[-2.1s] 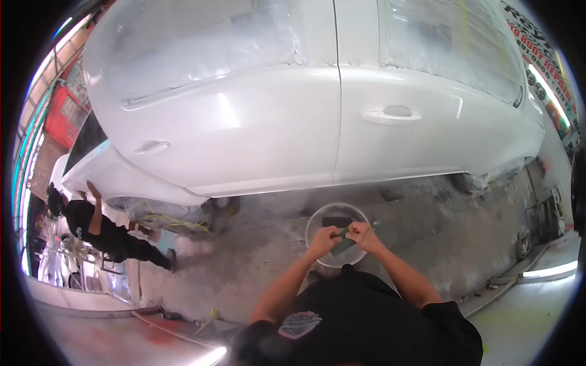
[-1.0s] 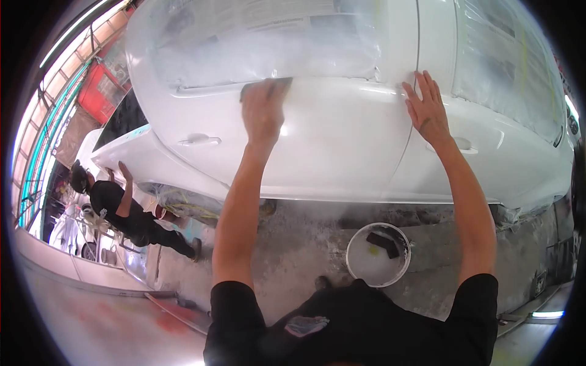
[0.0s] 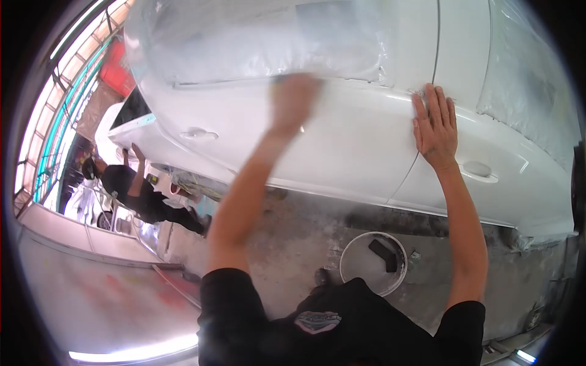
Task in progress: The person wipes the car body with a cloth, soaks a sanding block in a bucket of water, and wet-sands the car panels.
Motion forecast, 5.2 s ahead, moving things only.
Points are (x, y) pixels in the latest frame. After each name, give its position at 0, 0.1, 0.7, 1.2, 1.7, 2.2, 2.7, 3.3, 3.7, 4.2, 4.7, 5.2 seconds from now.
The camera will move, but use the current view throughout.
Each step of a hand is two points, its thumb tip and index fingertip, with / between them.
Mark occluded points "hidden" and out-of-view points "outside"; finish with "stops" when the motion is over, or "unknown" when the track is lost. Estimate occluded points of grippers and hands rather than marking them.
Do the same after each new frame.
dark grey sandpaper with yellow backing: (295, 82) (251, 85) (275, 89) (327, 89) (322, 89) (250, 90) (208, 94) (189, 95) (201, 95) (212, 94) (207, 97) (197, 94)
left hand: (304, 94)/(313, 83) (263, 90)/(271, 82) (294, 90)/(296, 83) (345, 96)/(351, 87) (346, 93)/(352, 87) (268, 93)/(272, 85) (218, 96)/(221, 88) (188, 102)/(195, 88) (192, 101)/(195, 90) (199, 101)/(206, 87) (192, 101)/(200, 90) (187, 99)/(192, 89)

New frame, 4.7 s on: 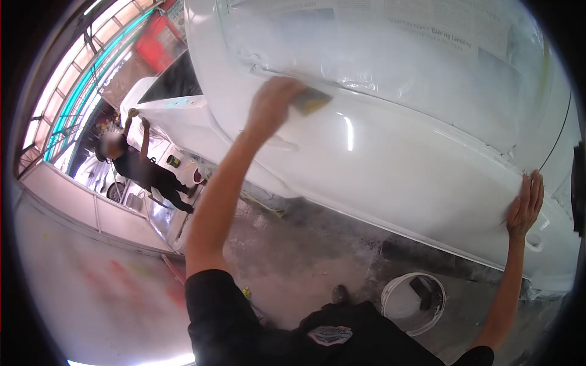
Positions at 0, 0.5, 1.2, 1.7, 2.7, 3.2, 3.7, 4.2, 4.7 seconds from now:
dark grey sandpaper with yellow backing: (307, 99) (289, 89) (357, 112) (425, 134) (482, 157) (467, 150) (409, 118) (444, 136) (489, 161)
left hand: (282, 98)/(300, 87) (271, 92)/(284, 81) (337, 117)/(353, 100) (409, 140)/(426, 121) (464, 161)/(479, 150) (451, 152)/(469, 145) (395, 123)/(411, 114) (437, 138)/(451, 134) (487, 169)/(499, 163)
right hand: (522, 196)/(528, 174) (523, 196)/(528, 175) (522, 197)/(528, 174) (523, 198)/(529, 176) (527, 203)/(536, 185) (527, 204)/(536, 185) (528, 204)/(535, 185) (527, 206)/(534, 187) (528, 206)/(536, 190)

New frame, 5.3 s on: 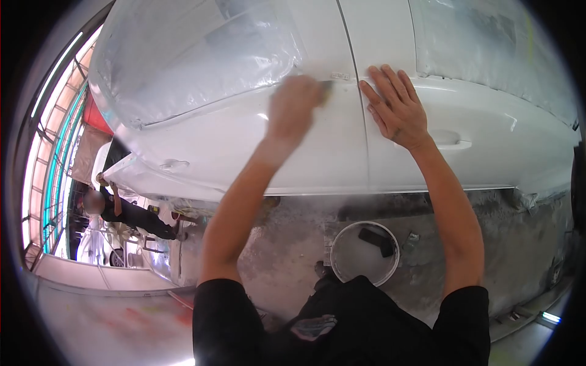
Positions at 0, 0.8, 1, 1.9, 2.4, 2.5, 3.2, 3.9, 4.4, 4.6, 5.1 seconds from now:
dark grey sandpaper with yellow backing: (315, 92) (185, 117) (164, 129) (169, 129) (171, 127) (160, 133) (224, 121) (206, 167) (210, 178) (198, 178) (172, 136)
left hand: (308, 99)/(317, 86) (186, 128)/(190, 117) (165, 133)/(168, 122) (167, 137)/(171, 124) (172, 132)/(174, 122) (169, 133)/(168, 122) (225, 132)/(217, 111) (189, 166)/(198, 153) (212, 186)/(205, 166) (197, 186)/(195, 171) (186, 128)/(173, 125)
right hand: (374, 105)/(365, 84) (375, 102)/(365, 81) (375, 103)/(368, 81) (369, 105)/(362, 79) (373, 105)/(366, 81) (370, 104)/(363, 80) (369, 105)/(359, 82) (255, 169)/(246, 136) (214, 176)/(217, 180) (207, 182)/(209, 187) (246, 137)/(227, 128)

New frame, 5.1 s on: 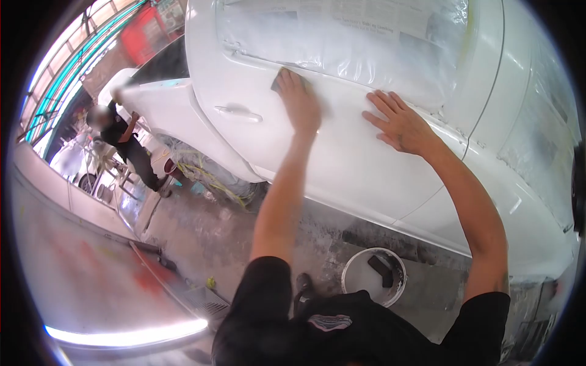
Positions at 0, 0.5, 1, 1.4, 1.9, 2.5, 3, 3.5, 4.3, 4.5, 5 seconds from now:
dark grey sandpaper with yellow backing: (285, 82) (279, 77) (262, 70) (242, 68) (238, 69) (227, 66) (224, 62) (225, 64) (218, 57) (226, 62) (222, 62)
left hand: (309, 85)/(293, 73) (294, 76)/(279, 68) (279, 70)/(270, 62) (254, 69)/(247, 57) (251, 68)/(245, 58) (239, 68)/(235, 57) (232, 69)/(231, 58) (236, 67)/(232, 55) (227, 65)/(226, 55) (233, 70)/(231, 59) (233, 71)/(233, 58)

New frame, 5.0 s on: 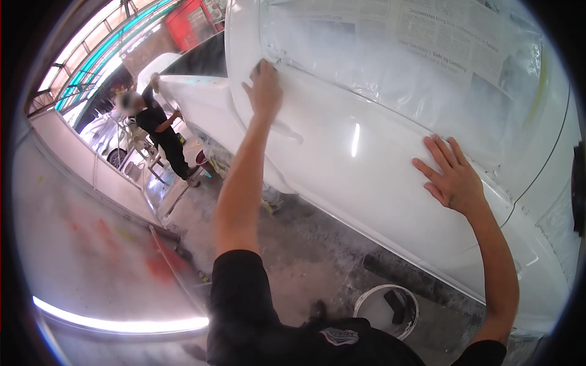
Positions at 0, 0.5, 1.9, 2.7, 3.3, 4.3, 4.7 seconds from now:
dark grey sandpaper with yellow backing: (262, 70) (258, 66) (271, 78) (279, 85) (262, 70) (262, 64) (276, 75)
left hand: (273, 82)/(274, 68) (266, 76)/(266, 60) (283, 87)/(280, 72) (287, 99)/(287, 82) (271, 81)/(272, 66) (274, 73)/(266, 61) (291, 87)/(287, 70)

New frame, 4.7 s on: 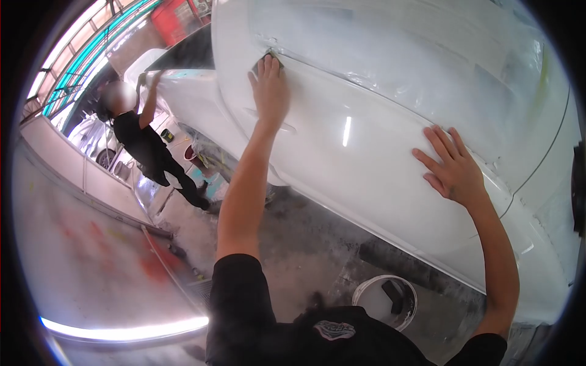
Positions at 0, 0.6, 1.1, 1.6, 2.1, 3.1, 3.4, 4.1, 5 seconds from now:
dark grey sandpaper with yellow backing: (267, 65) (324, 95) (268, 66) (284, 76) (291, 78) (320, 93) (277, 73) (269, 67) (334, 97)
left hand: (283, 76)/(279, 59) (331, 115)/(334, 93) (278, 80)/(272, 61) (300, 88)/(293, 71) (296, 94)/(295, 74) (337, 110)/(330, 89) (290, 81)/(285, 66) (288, 82)/(279, 62) (346, 114)/(345, 94)

